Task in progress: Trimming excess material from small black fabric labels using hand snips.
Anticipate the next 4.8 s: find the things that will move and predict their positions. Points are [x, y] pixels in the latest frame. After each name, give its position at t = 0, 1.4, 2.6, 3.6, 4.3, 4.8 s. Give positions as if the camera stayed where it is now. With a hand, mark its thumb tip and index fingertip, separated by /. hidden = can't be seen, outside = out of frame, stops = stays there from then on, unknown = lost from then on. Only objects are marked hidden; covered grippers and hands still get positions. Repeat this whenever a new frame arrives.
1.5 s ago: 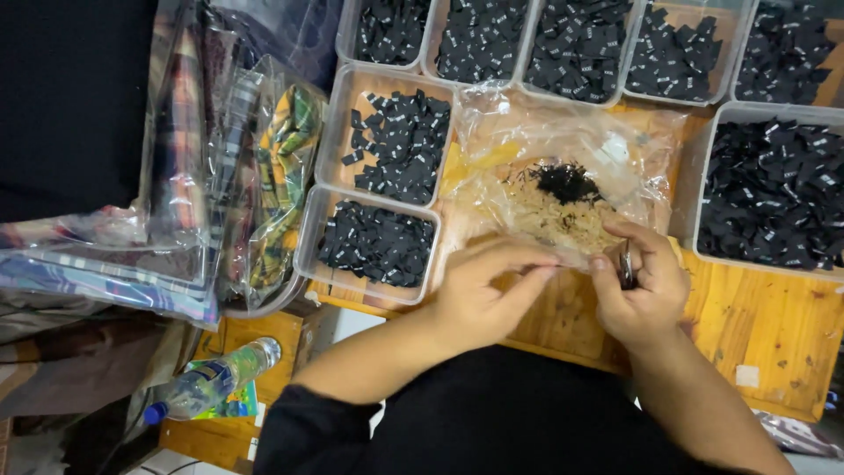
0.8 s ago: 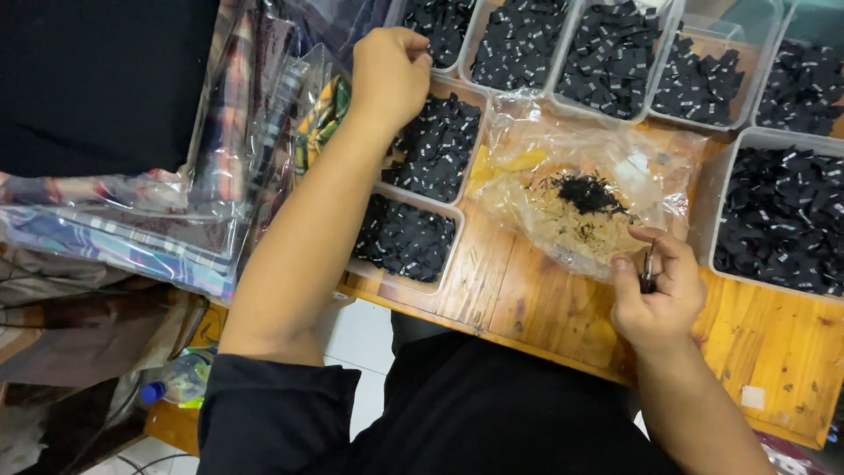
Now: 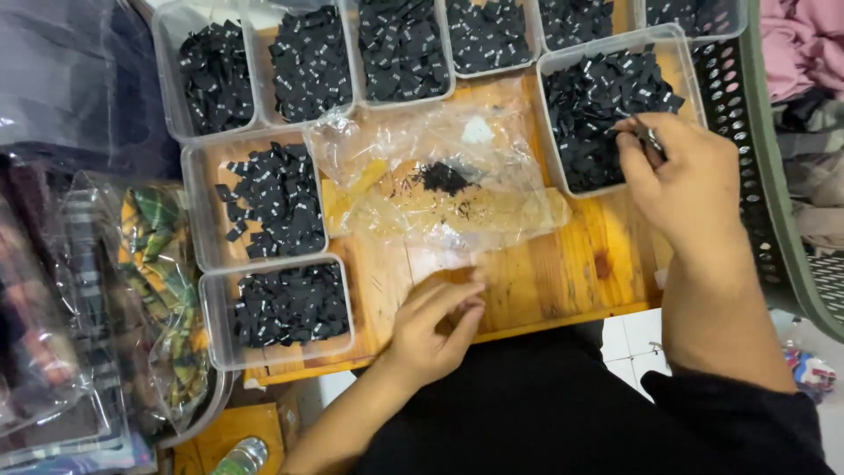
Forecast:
metal thread snips with black blades: [649, 140] [496, 300] [482, 245] [491, 249] stops
left hand: [479, 305]/[482, 284] [460, 253]/[467, 244] [443, 242]/[446, 234] [450, 244]/[453, 242] stops
right hand: [629, 136]/[622, 126] [480, 269]/[482, 268] [484, 244]/[478, 249] [485, 257]/[489, 244] stops

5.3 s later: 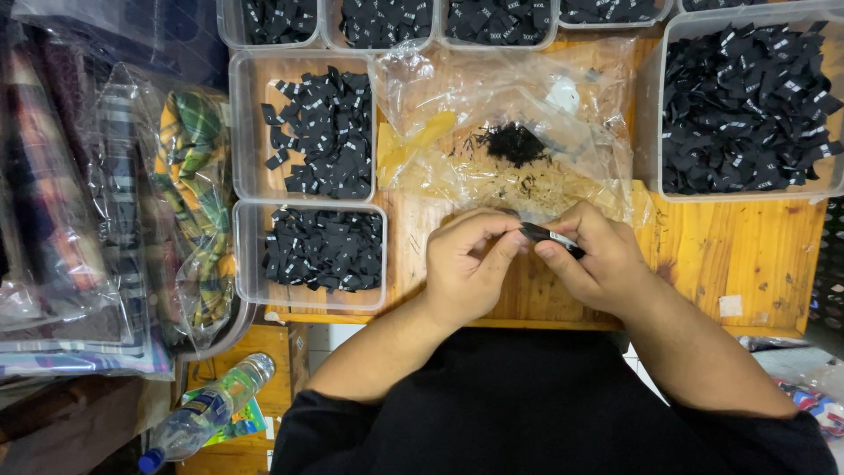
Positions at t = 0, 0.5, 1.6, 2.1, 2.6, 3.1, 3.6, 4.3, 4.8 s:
metal thread snips with black blades: [553, 236] [550, 235] [563, 238] [585, 240] [603, 266] [778, 200] [702, 136] [723, 134] [585, 276]
small black fabric label: [522, 228] [520, 223] [528, 210] [533, 230] hidden hidden hidden hidden hidden
left hand: [526, 227]/[530, 233] [518, 224]/[525, 229] [495, 231]/[520, 198] [521, 245]/[522, 222] [373, 269]/[385, 239] [350, 199]/[350, 180] [464, 307]/[463, 277] [542, 316]/[554, 299] [547, 253]/[555, 229]
right hand: [544, 242]/[551, 232] [540, 236]/[551, 229] [530, 220]/[538, 209] [557, 235]/[560, 222] [572, 267]/[587, 230] [763, 182]/[758, 157] [686, 144]/[697, 114] [715, 139]/[709, 112] [575, 240]/[562, 230]

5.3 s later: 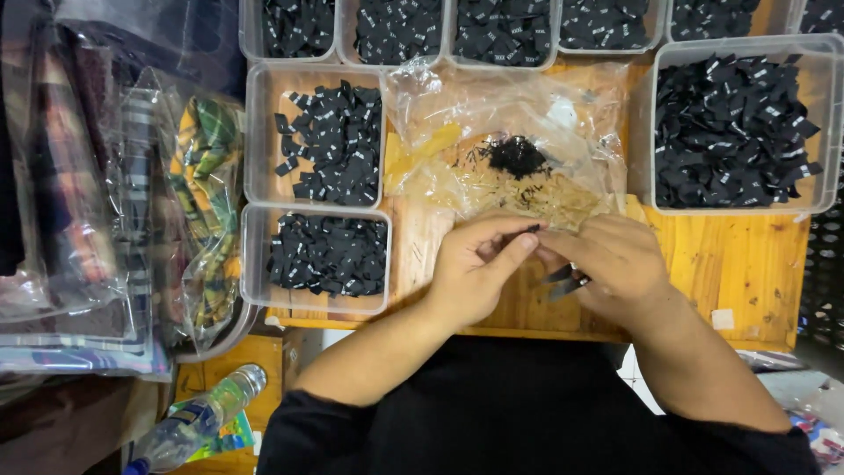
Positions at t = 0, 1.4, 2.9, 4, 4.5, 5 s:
metal thread snips with black blades: [568, 280] [591, 228] [551, 227] [540, 240] stops
small black fabric label: [533, 230] [534, 232] [513, 221] [503, 222] stops
left hand: [533, 235]/[542, 223] [502, 235]/[525, 214] [507, 226]/[510, 219] stops
right hand: [543, 237]/[535, 235] [547, 219]/[545, 221] [565, 225]/[534, 220] [531, 244]/[532, 227] stops

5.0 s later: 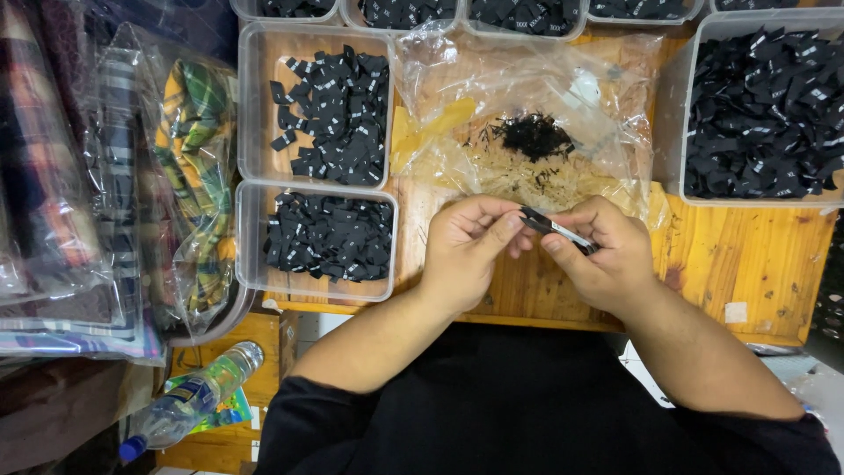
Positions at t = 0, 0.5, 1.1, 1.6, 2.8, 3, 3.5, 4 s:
right hand: [544, 235]/[550, 222] [551, 232]/[553, 223] [548, 232]/[552, 222] [546, 231]/[551, 222] [562, 214]/[560, 210] [563, 217]/[562, 208] [545, 229]/[553, 216] [547, 227]/[552, 219]

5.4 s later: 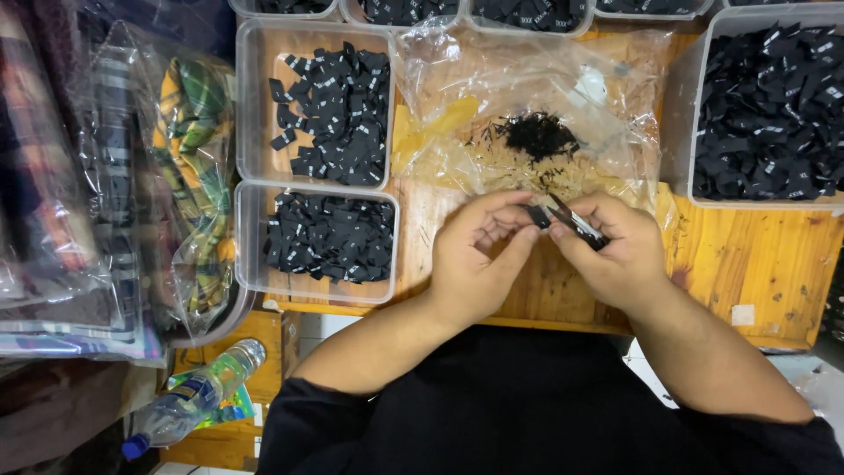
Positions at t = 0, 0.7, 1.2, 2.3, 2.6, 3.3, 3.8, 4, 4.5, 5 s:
metal thread snips with black blades: [578, 224] [586, 225] [580, 225] [566, 231] [556, 228] stops
small black fabric label: [538, 216] [551, 234] [549, 228] [533, 218] [525, 217] stops
left hand: [535, 228]/[530, 191] [540, 235]/[537, 196] [546, 230]/[547, 221] [529, 218]/[532, 210] [522, 218]/[525, 210] [522, 218]/[526, 209] [525, 219]/[527, 210] [525, 219]/[526, 209] stops
right hand: [555, 223]/[554, 220] [566, 225]/[561, 214] [560, 229]/[557, 218] [545, 237]/[547, 225] [555, 227]/[542, 225] stops

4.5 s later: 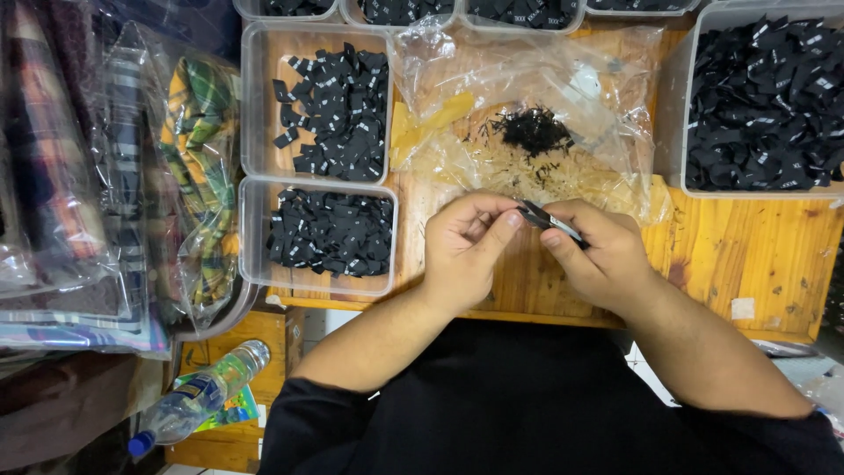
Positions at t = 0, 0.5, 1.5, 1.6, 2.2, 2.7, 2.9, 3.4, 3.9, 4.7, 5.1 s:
metal thread snips with black blades: [553, 224] [550, 225] [579, 218] [581, 215] [616, 224] [642, 214] [625, 220] [741, 128] [741, 113] [553, 240] [580, 209]
small black fabric label: [521, 208] [518, 209] [519, 192] [521, 190] hidden hidden hidden hidden hidden hidden hidden
small black fabric label: hidden hidden hidden hidden hidden hidden hidden hidden hidden [531, 184] [512, 174]
left hand: [516, 210]/[518, 203] [513, 210]/[515, 202] [488, 204]/[515, 182] [491, 202]/[519, 180] [437, 238]/[443, 238] [403, 208]/[397, 195] [511, 266]/[518, 265] [556, 231]/[568, 221] [534, 229]/[543, 224] [535, 197]/[528, 175] [504, 178]/[505, 167]
right hand: [545, 220]/[536, 218] [540, 223]/[531, 219] [568, 220]/[558, 203] [557, 218]/[560, 196] [594, 215]/[600, 200] [619, 207]/[610, 194] [600, 201]/[594, 189] [733, 140]/[734, 121] [742, 119]/[744, 140] [551, 235]/[539, 199] [552, 203]/[538, 191]

